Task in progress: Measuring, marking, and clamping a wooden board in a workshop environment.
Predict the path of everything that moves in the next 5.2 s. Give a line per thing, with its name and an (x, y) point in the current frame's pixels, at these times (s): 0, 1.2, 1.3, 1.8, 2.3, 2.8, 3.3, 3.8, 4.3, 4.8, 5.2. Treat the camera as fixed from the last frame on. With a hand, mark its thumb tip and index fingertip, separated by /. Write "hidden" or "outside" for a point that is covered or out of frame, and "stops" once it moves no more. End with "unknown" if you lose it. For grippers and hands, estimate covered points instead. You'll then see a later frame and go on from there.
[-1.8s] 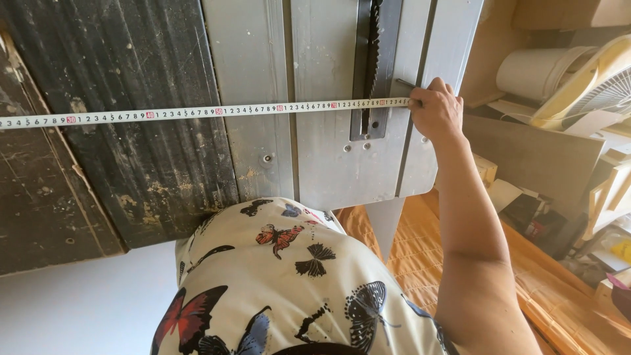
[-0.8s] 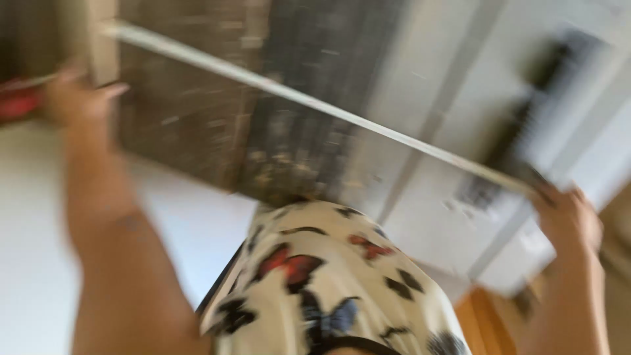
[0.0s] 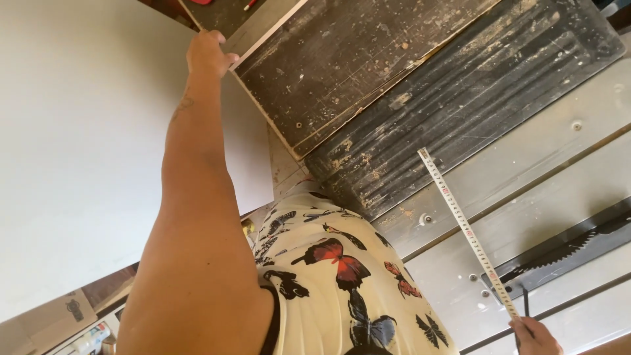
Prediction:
yellow and black tape measure: (523, 333) (382, 200) (383, 193) (385, 149) stops
red C-clamp: (203, 2) (203, 2) (203, 2) (203, 2) (203, 2) (203, 2) (214, 8) (196, 17) (213, 68) stops
right hand: (516, 319)/(511, 324) (391, 180)/(393, 181) (395, 174)/(396, 174) (325, 103)/(345, 85) (263, 70)/(282, 36) (263, 69)/(276, 38) (270, 73)/(279, 39) (250, 59)/(272, 31) (257, 63)/(273, 29) stops

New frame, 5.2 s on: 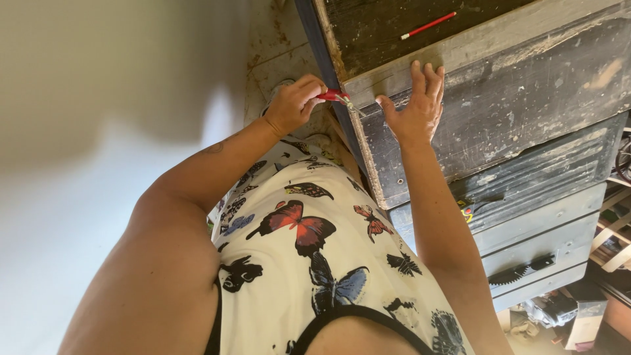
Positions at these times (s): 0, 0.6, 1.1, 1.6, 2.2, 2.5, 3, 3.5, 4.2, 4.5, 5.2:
red C-clamp: (332, 96) (326, 95) (333, 99) (327, 89) (293, 102) (286, 112) (294, 103) (301, 98) (331, 89) (339, 93) (357, 90)
left hand: (318, 92)/(324, 94) (314, 92)/(315, 97) (322, 98)/(326, 99) (315, 88)/(316, 94) (288, 103)/(289, 107) (286, 112)/(288, 116) (288, 104)/(287, 110) (298, 101)/(294, 110) (321, 85)/(319, 89) (327, 89)/(328, 92) (341, 88)/(346, 89)
right hand: (378, 94)/(417, 62) (379, 94)/(417, 63) (380, 95)/(417, 64) (380, 93)/(418, 64) (352, 89)/(335, 108) (331, 117)/(332, 97) (329, 129)/(334, 121) (356, 92)/(335, 97) (389, 102)/(380, 86) (388, 107)/(378, 89) (384, 114)/(381, 87)

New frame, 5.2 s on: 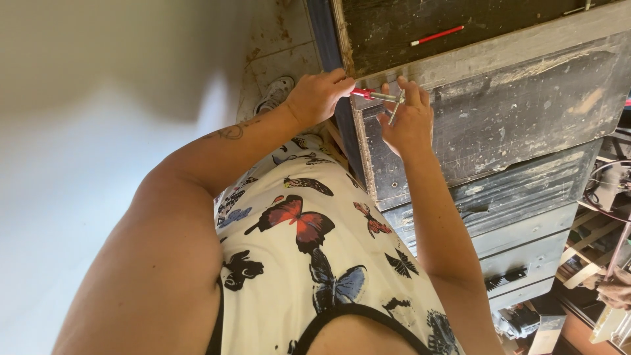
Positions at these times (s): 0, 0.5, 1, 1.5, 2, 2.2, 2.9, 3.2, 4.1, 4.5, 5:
left hand: (345, 89)/(350, 91) (342, 89)/(346, 88) (342, 87)/(348, 85) (331, 88)/(342, 87) (333, 86)/(340, 90) (334, 86)/(337, 91) (342, 88)/(348, 88) (342, 89)/(346, 89) (332, 88)/(338, 94) stops
right hand: (383, 120)/(383, 94) (378, 119)/(384, 90) (383, 110)/(391, 90) (419, 92)/(398, 67) (394, 99)/(408, 120) (397, 114)/(383, 86) (386, 102)/(406, 111) (404, 106)/(382, 91) (415, 119)/(361, 80) (388, 111)/(389, 88) (376, 115)/(385, 79)

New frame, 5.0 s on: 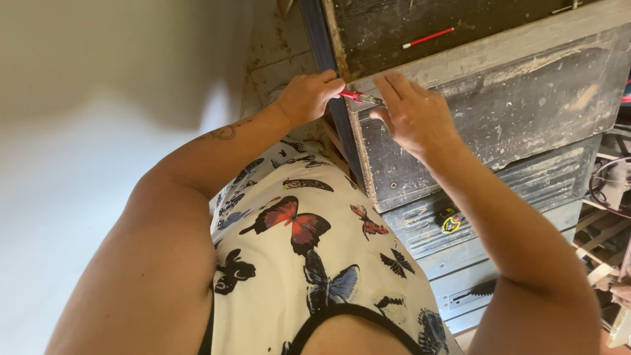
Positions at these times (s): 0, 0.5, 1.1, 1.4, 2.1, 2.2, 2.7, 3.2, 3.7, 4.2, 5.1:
left hand: (324, 88)/(331, 95) (334, 90)/(341, 91) (335, 91)/(338, 90) (336, 96)/(359, 79) (358, 103)/(354, 87) (354, 103)/(354, 86) (330, 110)/(355, 77) (302, 128)/(287, 103) (347, 192)/(349, 172) (366, 256)/(371, 242) outside/(323, 344)
right hand: (368, 113)/(376, 77) (398, 112)/(365, 98) (365, 126)/(379, 93) (383, 105)/(405, 60) (360, 118)/(384, 76) (369, 113)/(388, 81) (393, 156)/(399, 150) (412, 196)/(420, 195) (399, 243)/(404, 242) (325, 308)/(330, 310) outside

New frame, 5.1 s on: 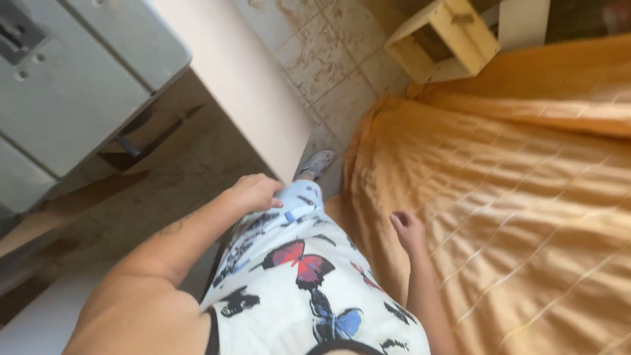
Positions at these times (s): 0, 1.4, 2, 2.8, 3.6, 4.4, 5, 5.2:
left hand: (284, 202)/(282, 189) outside outside outside outside outside outside outside
right hand: (392, 215)/(393, 211) outside outside outside outside outside outside outside

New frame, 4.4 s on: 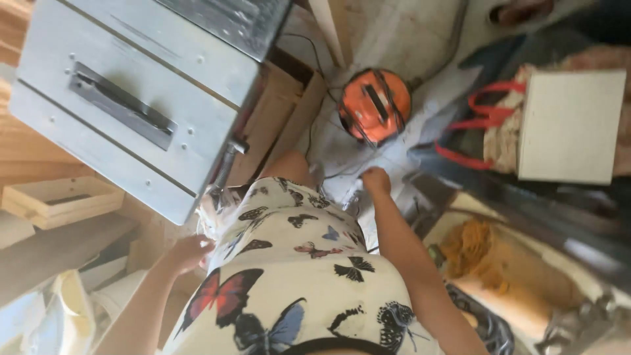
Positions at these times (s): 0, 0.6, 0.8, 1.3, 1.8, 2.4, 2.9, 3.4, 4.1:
red C-clamp: hidden hidden hidden hidden outside (353, 2) (315, 4) outside (358, 13)
left hand: (216, 244)/(214, 243) (294, 42)/(289, 23) outside outside outside outside outside/(301, 1) outside (329, 2)/(341, 9)
right hand: (364, 175)/(364, 175) (395, 60)/(409, 60) outside outside outside (409, 15)/outside outside outside outside

